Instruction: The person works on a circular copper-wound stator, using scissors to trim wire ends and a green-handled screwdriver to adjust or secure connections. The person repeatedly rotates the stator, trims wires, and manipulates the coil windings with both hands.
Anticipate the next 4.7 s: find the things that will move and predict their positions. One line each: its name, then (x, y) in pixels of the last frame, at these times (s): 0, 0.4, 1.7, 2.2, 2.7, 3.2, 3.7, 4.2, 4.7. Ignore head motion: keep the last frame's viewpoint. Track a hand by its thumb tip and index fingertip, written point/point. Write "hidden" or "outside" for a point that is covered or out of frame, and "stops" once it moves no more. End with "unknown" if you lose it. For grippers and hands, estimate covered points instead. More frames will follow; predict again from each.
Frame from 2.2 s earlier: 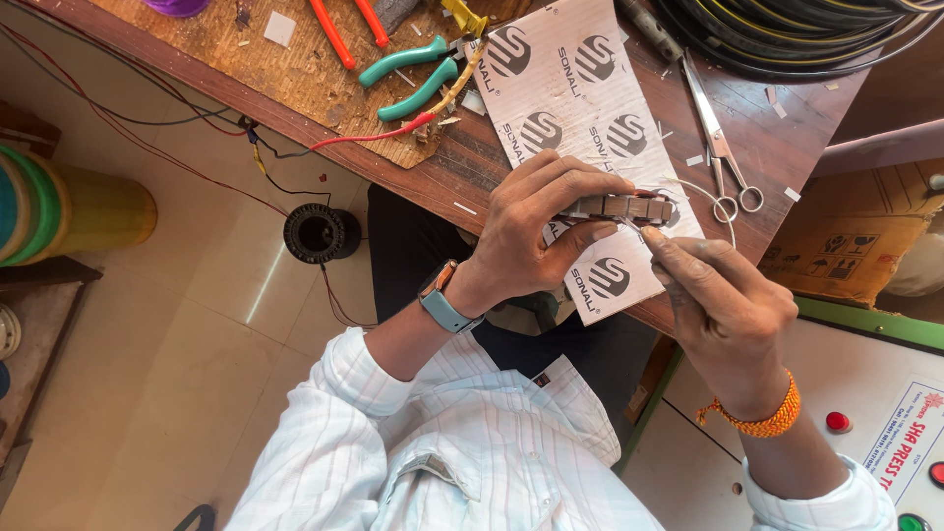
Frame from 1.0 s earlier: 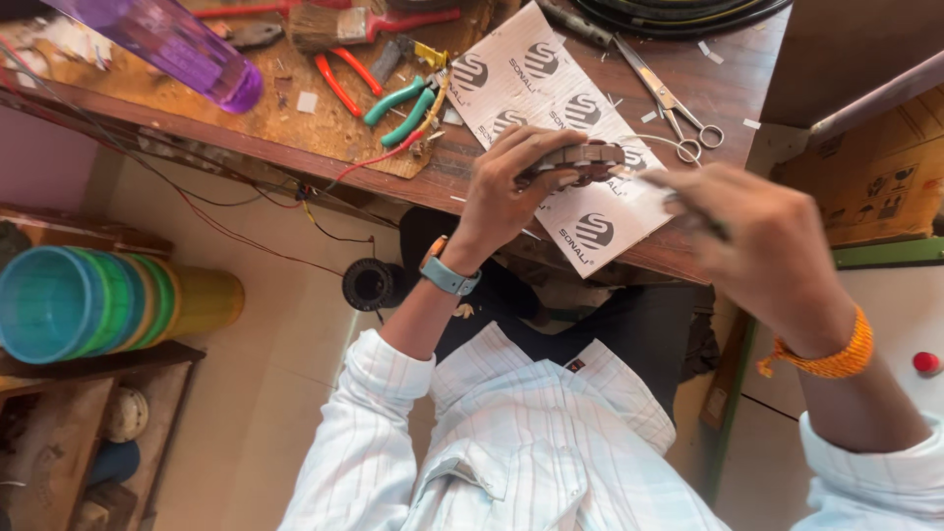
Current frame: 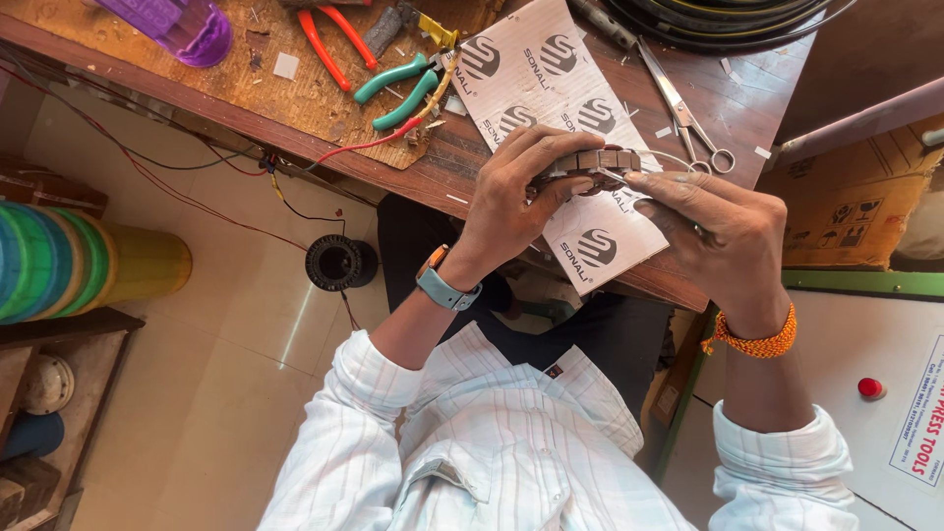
circular copper-wound stator: (587, 167) (592, 173) (590, 193) (602, 193) (569, 180) (569, 147) (563, 130) (548, 120) (556, 107)
green-handled screwdriver: (652, 199) (659, 212) (638, 218) (648, 223) (732, 229) (584, 193) stops
small white insulation paper piece: (763, 152) (763, 152) (763, 152) (763, 152) (763, 152) (763, 152) (766, 160) (789, 201) (684, 213)
left hand: (587, 189)/(596, 141) (590, 192)/(601, 147) (600, 218)/(608, 177) (605, 212)/(616, 178) (565, 184)/(572, 158) (541, 154)/(540, 120) (556, 140)/(558, 112) (545, 129)/(541, 91) (560, 121)/(553, 45)
right hand: (639, 204)/(636, 172) (623, 210)/(621, 181) (647, 240)/(632, 208) (653, 252)/(638, 206) (698, 225)/(691, 188) (829, 124)/(822, 104) (766, 162)/(772, 164) (797, 206)/(799, 198) (693, 221)/(701, 200)

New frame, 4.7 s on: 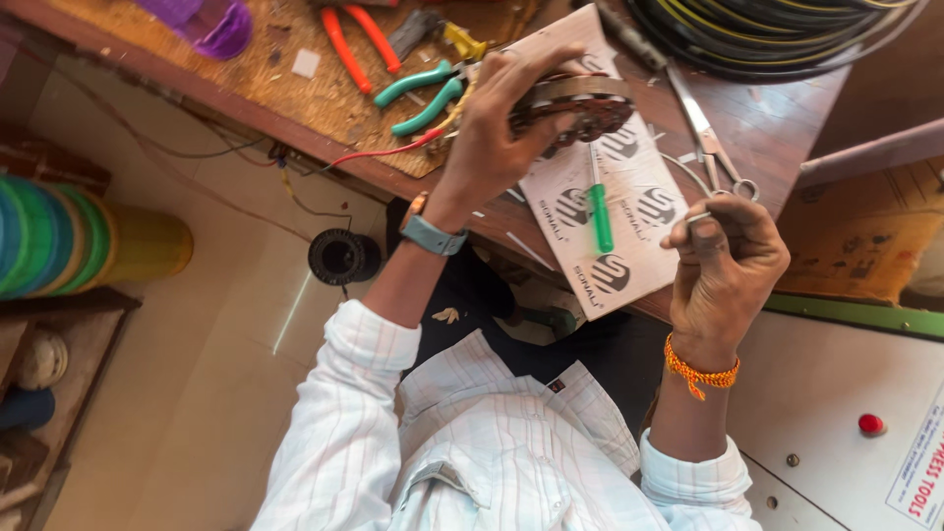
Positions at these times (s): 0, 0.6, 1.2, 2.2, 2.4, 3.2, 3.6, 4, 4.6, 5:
circular copper-wound stator: (572, 109) (553, 116) (571, 111) stops
small white insulation paper piece: (696, 218) (635, 344) hidden hidden hidden hidden hidden (696, 357) (586, 270) (573, 267)
left hand: (575, 123)/(573, 48) (545, 151)/(531, 81) (529, 180)/(517, 114) (303, 267)/(338, 155) (274, 281)/(272, 146) (295, 285)/(273, 168) (360, 312)/(474, 250) (571, 307)/(578, 260) (583, 281)/(580, 263) (562, 272)/(565, 259)
right hand: (706, 226)/(714, 206) (663, 340)/(644, 345) (751, 521)/outside (792, 482)/(756, 471) (669, 422)/(657, 462) (889, 514)/outside (845, 525)/outside (726, 357)/(708, 331) (605, 276)/(595, 277) (609, 287)/(575, 262)

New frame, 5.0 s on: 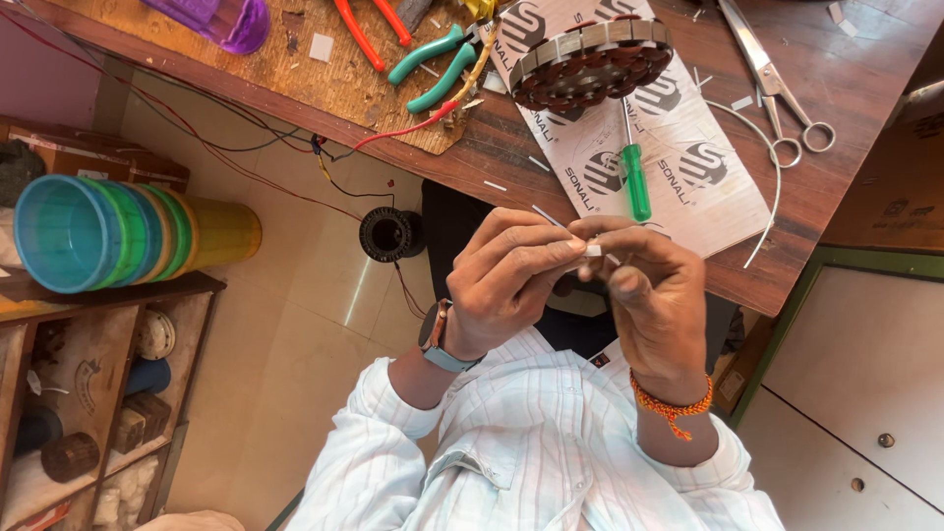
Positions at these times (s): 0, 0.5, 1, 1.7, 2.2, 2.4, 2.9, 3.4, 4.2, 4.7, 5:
circular copper-wound stator: (590, 65) (590, 65) (590, 65) (590, 65) (590, 65) (590, 65) (590, 65) (590, 65) (573, 48) (561, 51) (575, 47)
small white insulation paper piece: (593, 251) hidden hidden hidden hidden hidden (685, 361) (653, 292) (569, 48) (560, 56) (571, 56)
left hand: (578, 259)/(576, 248) outside (602, 494)/(580, 513) (591, 482)/(587, 485) (562, 480)/(580, 484) (562, 459)/(578, 472) (655, 368)/(650, 342) (637, 307)/(630, 285) (584, 58)/outside (589, 60)/outside (594, 56)/outside
right hand: (628, 278)/(593, 247) (714, 274)/(665, 268) (835, 281)/(770, 290) (852, 293)/(795, 303) (868, 310)/(817, 319) (854, 330)/(803, 343) (769, 445)/(750, 345) (654, 284)/(674, 280) (593, 28)/(589, 37) (578, 50)/(579, 56) (596, 52)/(586, 55)

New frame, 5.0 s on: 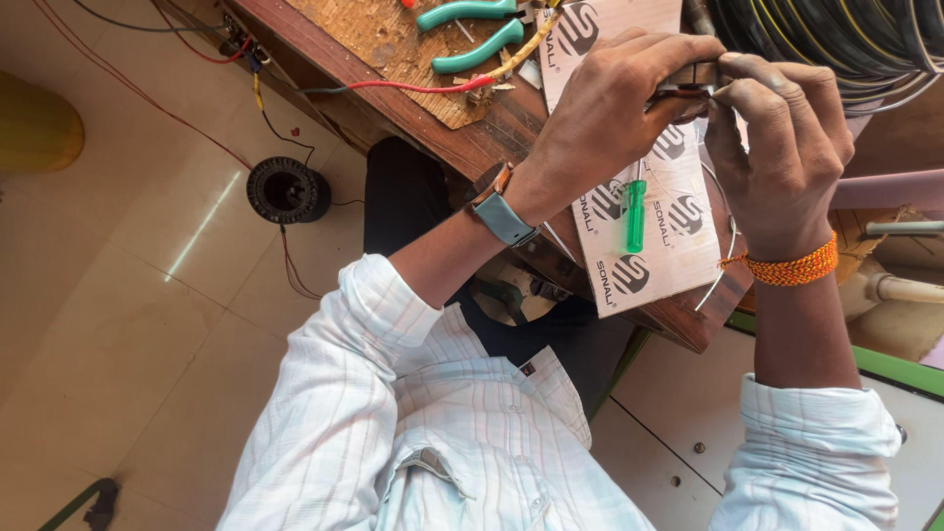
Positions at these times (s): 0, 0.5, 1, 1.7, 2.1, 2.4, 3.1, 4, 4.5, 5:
circular copper-wound stator: (686, 86) (686, 92) (689, 93) (687, 92) (684, 91) (687, 94) (688, 90) (739, 79) (765, 77) (774, 78)
left hand: (697, 100)/(712, 39) (710, 105)/(723, 49) (715, 109)/(726, 49) (713, 111)/(723, 51) (711, 110)/(726, 52) (709, 107)/(725, 55) (715, 109)/(724, 61) (708, 116)/(727, 41) (701, 111)/(726, 54) (691, 107)/(711, 53)
right hand: (727, 97)/(733, 97) (730, 99)/(733, 94) (727, 88)/(740, 92) (720, 96)/(741, 96) (717, 100)/(736, 101) (716, 93)/(733, 95) (726, 96)/(738, 95) (730, 85)/(759, 63) (723, 106)/(757, 57) (725, 178)/(727, 155)

